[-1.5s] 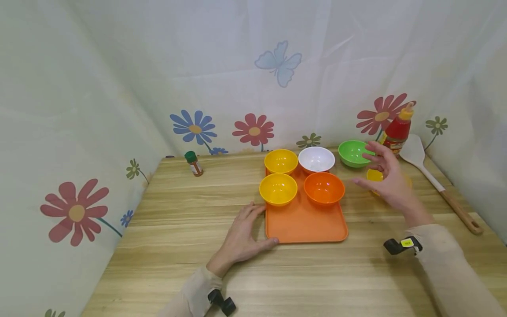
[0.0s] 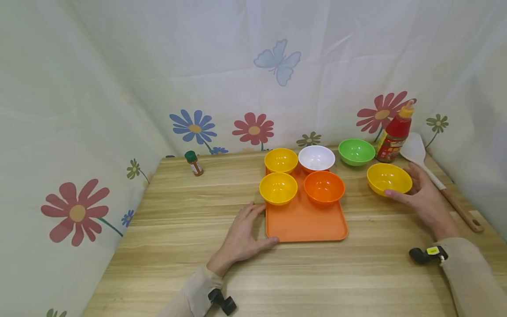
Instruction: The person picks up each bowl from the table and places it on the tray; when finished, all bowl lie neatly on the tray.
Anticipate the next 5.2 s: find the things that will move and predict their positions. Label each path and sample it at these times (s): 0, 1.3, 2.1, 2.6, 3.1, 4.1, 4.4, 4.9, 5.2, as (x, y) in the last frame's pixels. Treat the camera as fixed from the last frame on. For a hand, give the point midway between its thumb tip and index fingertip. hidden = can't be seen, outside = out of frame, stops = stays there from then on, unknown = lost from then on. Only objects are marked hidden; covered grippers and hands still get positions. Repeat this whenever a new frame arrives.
yellow plastic bowl: (389, 180) (386, 174) (360, 174) (334, 187) (312, 198) (289, 219) (287, 221) stops
right hand: (390, 174) (381, 172) (358, 173) (331, 184) (310, 197) (289, 216) (286, 219) stops

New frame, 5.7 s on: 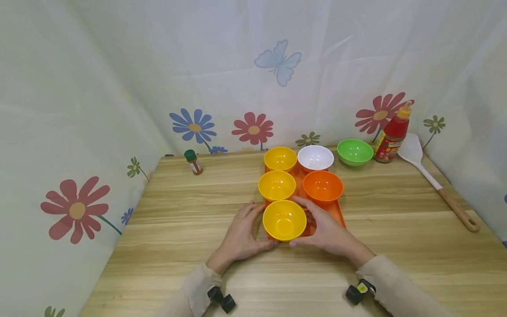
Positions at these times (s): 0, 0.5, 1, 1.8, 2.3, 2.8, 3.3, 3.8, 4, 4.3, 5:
right hand: (285, 217) (286, 214) (295, 201) (342, 143) (348, 139) (351, 143) (349, 149) (350, 152) (351, 151) (351, 148) (347, 155)

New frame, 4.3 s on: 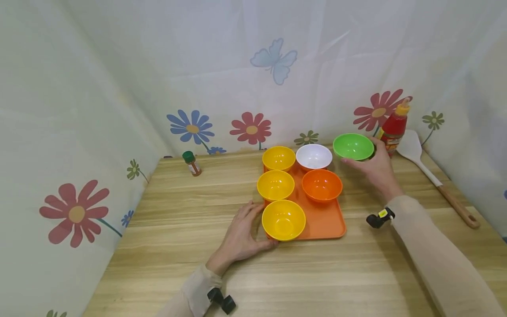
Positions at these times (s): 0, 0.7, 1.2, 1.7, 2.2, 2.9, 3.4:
green plastic bowl: (353, 148) (347, 154) (340, 178) (343, 198) (340, 213) (334, 217) (330, 219)
right hand: (349, 146) (345, 153) (336, 178) (339, 198) (336, 212) (330, 217) (327, 216)

